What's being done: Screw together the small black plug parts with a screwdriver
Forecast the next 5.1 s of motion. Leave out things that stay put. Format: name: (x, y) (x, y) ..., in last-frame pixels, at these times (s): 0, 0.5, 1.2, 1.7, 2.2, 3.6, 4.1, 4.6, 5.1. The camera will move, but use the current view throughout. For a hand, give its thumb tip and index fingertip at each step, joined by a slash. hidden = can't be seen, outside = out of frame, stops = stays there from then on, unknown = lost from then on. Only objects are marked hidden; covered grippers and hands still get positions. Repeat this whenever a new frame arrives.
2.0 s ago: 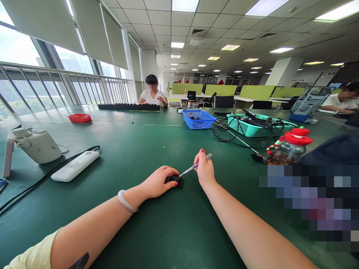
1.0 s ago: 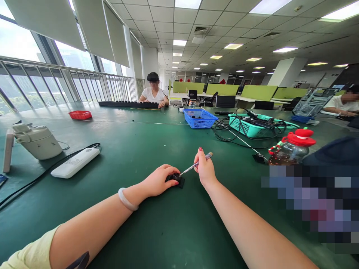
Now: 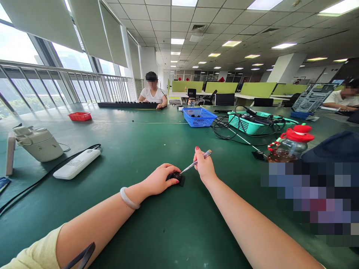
small black pronged plug insert: (182, 181) (181, 180) (181, 179) (181, 181) (181, 180) (178, 183) (180, 191) stops
right hand: (204, 144)/(204, 159) (201, 146)/(203, 160) (202, 146)/(203, 159) (204, 145)/(204, 159) (205, 146)/(204, 159) (202, 146)/(202, 161) (203, 145)/(202, 161) (203, 146)/(204, 162) (193, 153)/(199, 167)

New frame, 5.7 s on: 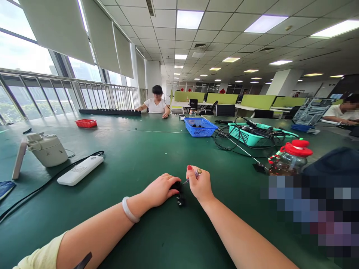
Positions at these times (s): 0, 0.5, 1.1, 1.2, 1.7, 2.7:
silver screwdriver: (193, 176) (193, 178) (189, 179) (189, 178) (193, 175) (205, 172)
left hand: (188, 189)/(189, 180) (188, 189)/(189, 180) (189, 188)/(190, 183) (189, 189)/(191, 183) (187, 183)/(192, 177) (193, 201)/(194, 190)
right hand: (196, 163)/(199, 179) (199, 163)/(202, 179) (192, 167)/(195, 182) (192, 167)/(195, 181) (206, 160)/(199, 174) (229, 156)/(219, 167)

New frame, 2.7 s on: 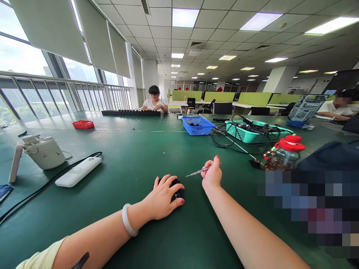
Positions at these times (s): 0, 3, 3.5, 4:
silver screwdriver: (203, 170) (192, 175) stops
black plug housing: (176, 187) hidden hidden (60, 188)
small black pronged plug insert: (179, 196) hidden hidden (66, 192)
right hand: (226, 153)/(216, 165) (210, 152)/(206, 168) stops

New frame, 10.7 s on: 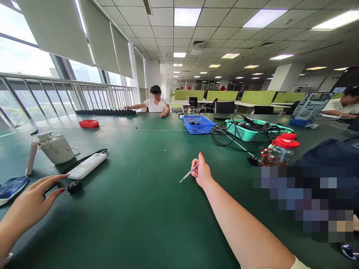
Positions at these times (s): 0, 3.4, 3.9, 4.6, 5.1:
black plug housing: (59, 185) hidden hidden (118, 179) (174, 180)
small black pronged plug insert: (74, 187) hidden hidden (125, 179) hidden

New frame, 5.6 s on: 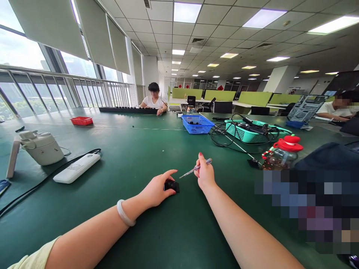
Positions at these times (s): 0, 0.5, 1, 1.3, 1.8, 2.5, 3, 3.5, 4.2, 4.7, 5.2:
silver screwdriver: (196, 169) (191, 171) (189, 170) (188, 170) (179, 174) (192, 170) (189, 171) (189, 169) stops
left hand: (182, 190)/(186, 170) (183, 190)/(182, 179) stops
right hand: (207, 150)/(207, 164) (198, 154)/(200, 169) (196, 155)/(197, 169) (193, 156)/(196, 169) (180, 164)/(190, 174) (204, 151)/(203, 165) (196, 155)/(197, 169) unknown

